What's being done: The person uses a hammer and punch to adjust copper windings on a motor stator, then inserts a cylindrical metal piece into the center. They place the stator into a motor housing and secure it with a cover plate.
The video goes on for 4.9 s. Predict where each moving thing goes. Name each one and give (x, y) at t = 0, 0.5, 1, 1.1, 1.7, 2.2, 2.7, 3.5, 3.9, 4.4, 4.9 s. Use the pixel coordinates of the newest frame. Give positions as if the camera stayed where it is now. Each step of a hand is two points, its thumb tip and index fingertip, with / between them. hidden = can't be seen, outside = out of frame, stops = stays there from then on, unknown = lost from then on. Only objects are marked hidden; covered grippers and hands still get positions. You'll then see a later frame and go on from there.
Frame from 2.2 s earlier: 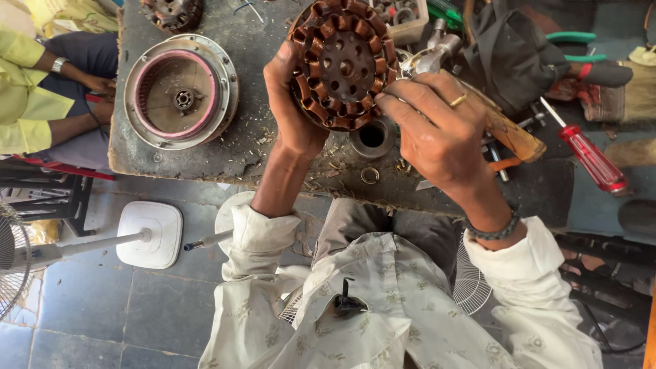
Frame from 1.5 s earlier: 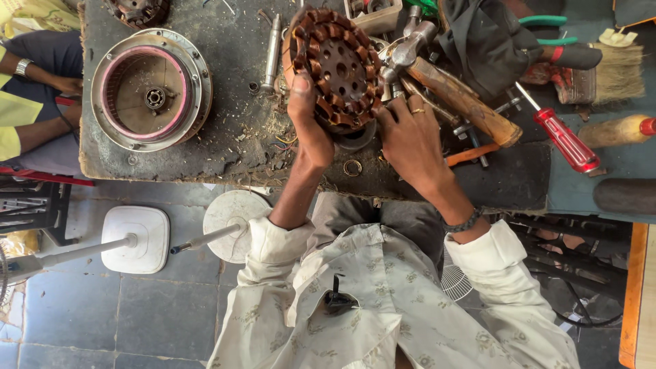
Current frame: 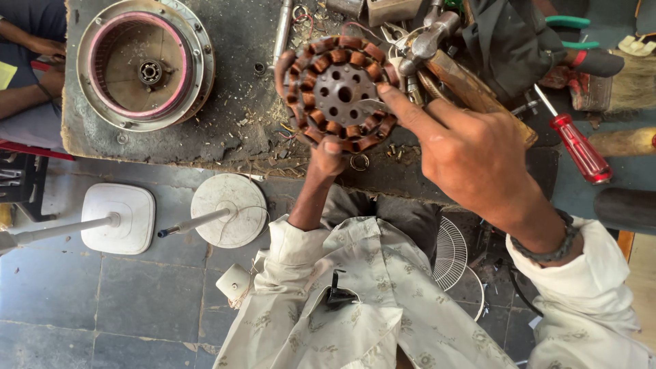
copper-wound motor stator: (341, 93) (344, 93) (347, 93) (353, 95) (352, 97) (351, 98) (352, 96) (349, 95) (345, 91) (330, 83) (345, 78)
orange-handled knife: (395, 111) (402, 111) (433, 110) (432, 111) (461, 105) (442, 122) (426, 108) (448, 119) (443, 72) (449, 87) (416, 65)
left hand: (337, 143)/(353, 105) (330, 148)/(353, 106) (328, 142)/(349, 101) (340, 142)/(349, 103) (334, 137)/(353, 109) (335, 146)/(349, 103) (331, 146)/(344, 106) (329, 139)/(337, 95) (320, 126)/(331, 82) (301, 116)/(324, 65) (312, 109)/(321, 41)
right hand: (428, 122)/(387, 89) (435, 125)/(396, 92) (451, 120)/(427, 86) (442, 120)/(422, 84) (476, 118)/(461, 91) (476, 132)/(449, 113) (441, 127)/(426, 107) (458, 125)/(454, 109) (454, 86)/(451, 64) (456, 94)/(447, 67) (425, 86)/(414, 57)

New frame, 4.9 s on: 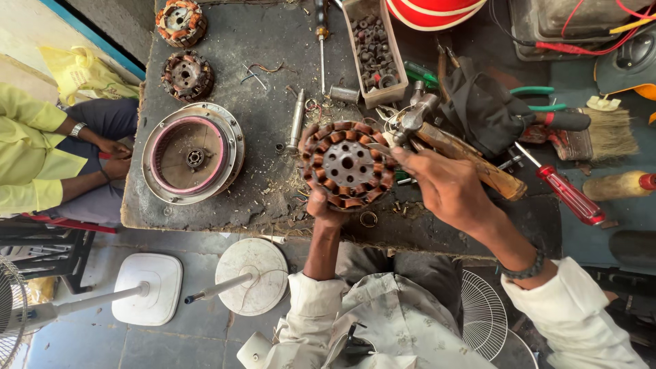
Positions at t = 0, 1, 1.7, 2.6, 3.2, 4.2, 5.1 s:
copper-wound motor stator: (346, 164) (344, 168) (346, 184) (372, 176) stops
orange-handled knife: (398, 156) (434, 188) (433, 184) (434, 184) (434, 185) (411, 157) (420, 140)
left hand: (320, 191)/(326, 137) (315, 186)/(341, 166) (374, 225)/(368, 186) (375, 215)/(352, 165) (394, 221)/(352, 172) (394, 220)/(332, 162) (392, 219)/(332, 164)
right hand: (413, 166)/(398, 148) (443, 189)/(442, 173) (442, 187)/(441, 168) (443, 187)/(441, 168) (443, 188)/(441, 169) (440, 143)/(425, 139) (450, 133)/(435, 133)

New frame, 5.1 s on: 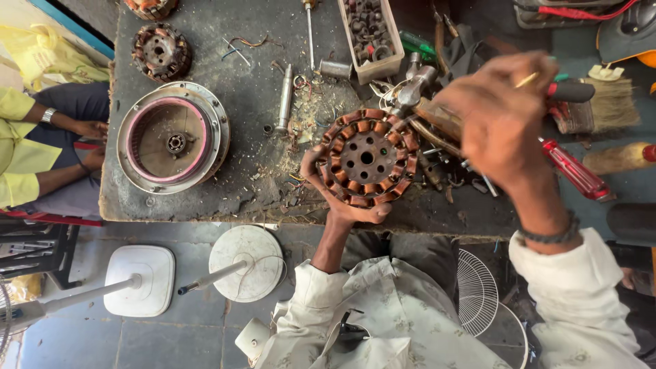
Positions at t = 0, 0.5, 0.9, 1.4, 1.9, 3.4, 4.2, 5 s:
copper-wound motor stator: (367, 158) (365, 156) (368, 155) (368, 157) (371, 152) (369, 151) (370, 157) (274, 88)
orange-handled knife: (418, 115) (400, 136) (413, 91) (396, 121) (423, 74) hidden (524, 118) (517, 122)
hammer with thick wooden handle: (446, 123) (446, 123) (446, 123) (446, 123) (446, 123) (446, 123) (446, 123) (478, 132)
left hand: (390, 201)/(324, 145) (388, 203)/(322, 146) (391, 198)/(325, 143) (390, 204)/(325, 143) (392, 201)/(326, 143) (397, 205)/(334, 143) (387, 219)/(323, 143) (308, 108)/(249, 71)
right hand: (451, 107)/(434, 107) (439, 100)/(419, 109) (443, 74)/(417, 88) (442, 89)/(420, 102) (448, 66)/(415, 80) (412, 74)/(387, 81) (542, 136)/(533, 128) (472, 156)/(491, 131)

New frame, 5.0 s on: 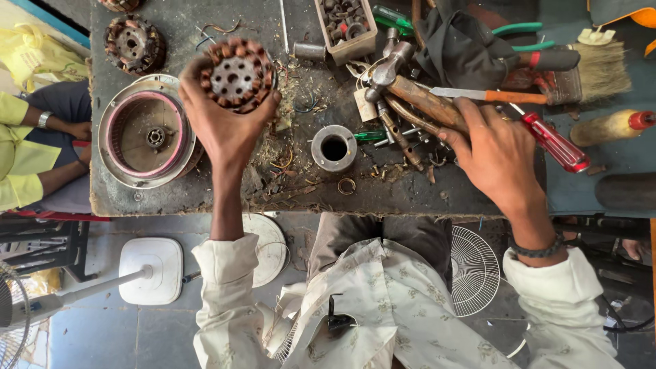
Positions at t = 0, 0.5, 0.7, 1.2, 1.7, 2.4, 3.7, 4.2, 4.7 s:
copper-wound motor stator: (236, 77) (249, 81) (251, 81) (247, 86) (252, 84) stops
hammer with thick wooden handle: (436, 107) (513, 23) (507, 12) (478, 15) (493, 32) (509, 51) stops
black cloth: (466, 49) (466, 49) (466, 49) (446, 40) (449, 27) (453, 15) (438, 13) outside outside
brass-toned metal shaft: hidden hidden hidden hidden hidden hidden hidden (470, 44) (485, 40)
left hand: (272, 95)/(205, 62) (282, 94)/(233, 66) (278, 99)/(240, 72) (248, 120)/(235, 99) (257, 150)/(242, 133) (279, 155)/(273, 143) stops
right hand: (446, 131)/(463, 103) (531, 51)/(536, 25) (521, 38)/(533, 18) (451, 71)/(465, 42) (476, 38)/(480, 30) (465, 51)/(464, 39) (448, 55)/(457, 45) (517, 8)/(526, 4) (507, 11)/(489, 13)

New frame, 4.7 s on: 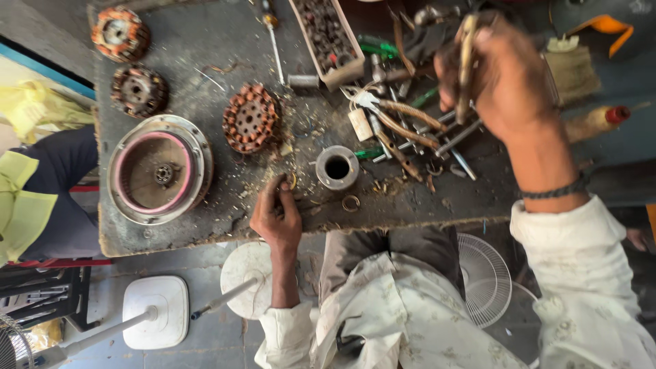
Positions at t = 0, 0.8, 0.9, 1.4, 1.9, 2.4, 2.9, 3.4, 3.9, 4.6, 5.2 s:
brass-toned metal shaft: (466, 67) (467, 93) (492, 53) (457, 88) (433, 118) (411, 163) (414, 151) (413, 153) (407, 149) (406, 153) (364, 139)
dark rusty metal shaft: (400, 157) (400, 157) (400, 157) (400, 157) (400, 157) (400, 157) (400, 157) (400, 157) (400, 157) (400, 157) (349, 130)
left hand: (283, 183)/(280, 175) (287, 184)/(283, 174) (287, 184)/(284, 175) (285, 185)/(282, 175) (284, 186)/(281, 177) (283, 185)/(280, 175) (284, 182)/(280, 173) (287, 182)/(284, 172) (293, 180)/(290, 168) (280, 146)/(237, 93) (359, 151)/(362, 131)
right hand: (483, 41)/(467, 43) (465, 46)/(448, 66) (511, 21)/(489, 34) (479, 109)/(457, 90) (452, 136)/(458, 112) (413, 173)/(421, 165) (419, 169)/(430, 158) (418, 167)/(428, 156) (411, 167)/(422, 155) (413, 169)/(422, 154) (377, 170)/(378, 149)

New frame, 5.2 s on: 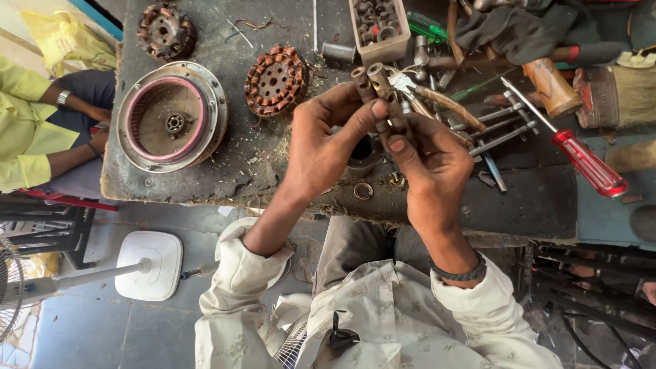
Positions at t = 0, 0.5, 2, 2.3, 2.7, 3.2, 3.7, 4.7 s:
brass-toned metal shaft: (387, 100) (404, 94) (398, 113) stops
dark rusty metal shaft: (372, 105) (387, 110) (385, 105) (383, 104) (381, 103) (380, 104) (380, 101) (384, 110)
left hand: (380, 109)/(387, 90) (391, 102)/(397, 88) (388, 100)/(392, 84) (388, 101)/(390, 85) (386, 97)/(390, 82) (385, 100)/(388, 83) (392, 102)/(388, 87) (394, 116)/(387, 95)
right hand: (396, 138)/(401, 116) (402, 133)/(392, 115) (404, 137)/(386, 129) (405, 135)/(385, 131) (403, 132)/(384, 133) (402, 133)/(382, 127) (383, 148)/(376, 128) (388, 150)/(387, 127)

